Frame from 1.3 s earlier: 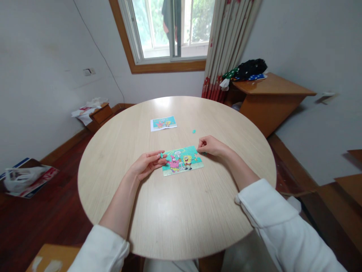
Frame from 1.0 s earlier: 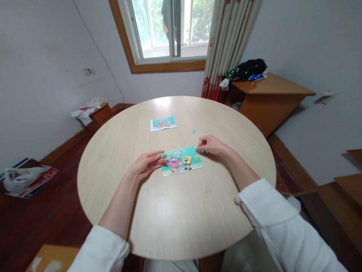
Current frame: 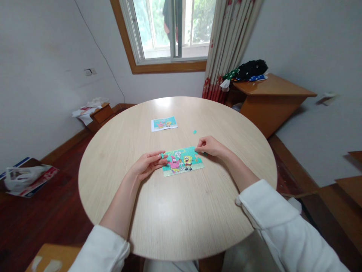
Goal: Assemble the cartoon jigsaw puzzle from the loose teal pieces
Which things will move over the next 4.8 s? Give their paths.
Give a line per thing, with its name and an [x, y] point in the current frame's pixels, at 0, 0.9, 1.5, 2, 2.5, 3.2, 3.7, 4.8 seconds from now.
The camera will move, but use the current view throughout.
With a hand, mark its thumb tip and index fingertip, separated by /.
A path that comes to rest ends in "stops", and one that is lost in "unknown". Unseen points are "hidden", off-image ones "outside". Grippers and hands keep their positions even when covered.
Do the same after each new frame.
left hand: [161, 157]/[164, 153] [162, 157]/[164, 153] [161, 157]/[164, 153] [161, 157]/[162, 154] [161, 157]/[161, 154] [161, 157]/[160, 155] [158, 154]/[157, 152] [156, 154]/[158, 146]
right hand: [196, 151]/[199, 150] [196, 149]/[199, 149] [196, 151]/[199, 150] [197, 155]/[200, 153] [196, 152]/[199, 151] [196, 151]/[200, 150] [201, 149]/[206, 147] [203, 157]/[205, 152]

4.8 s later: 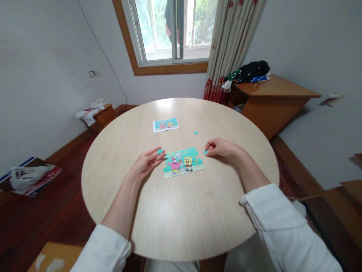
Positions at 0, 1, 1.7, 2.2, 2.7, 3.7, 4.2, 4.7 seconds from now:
teal puzzle piece: [205, 153] [204, 146] [205, 150] [202, 147] [201, 145] [198, 155] stops
left hand: [158, 154]/[160, 147] [157, 152]/[157, 151] [156, 151]/[155, 150] [157, 151]/[155, 150] [156, 151]/[155, 150] [160, 152]/[158, 154] stops
right hand: [204, 158]/[207, 153] [203, 150]/[203, 148] [202, 148]/[204, 149] [201, 149]/[200, 146] [200, 146]/[199, 145] [199, 157]/[197, 156] stops

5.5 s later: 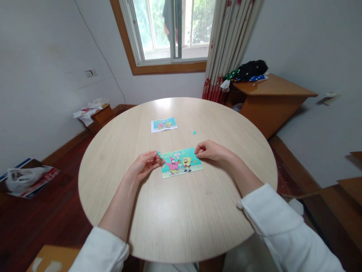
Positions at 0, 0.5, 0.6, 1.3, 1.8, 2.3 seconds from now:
right hand: [197, 158]/[196, 156] [196, 156]/[198, 154] [196, 157]/[199, 155] [195, 156]/[201, 154] stops

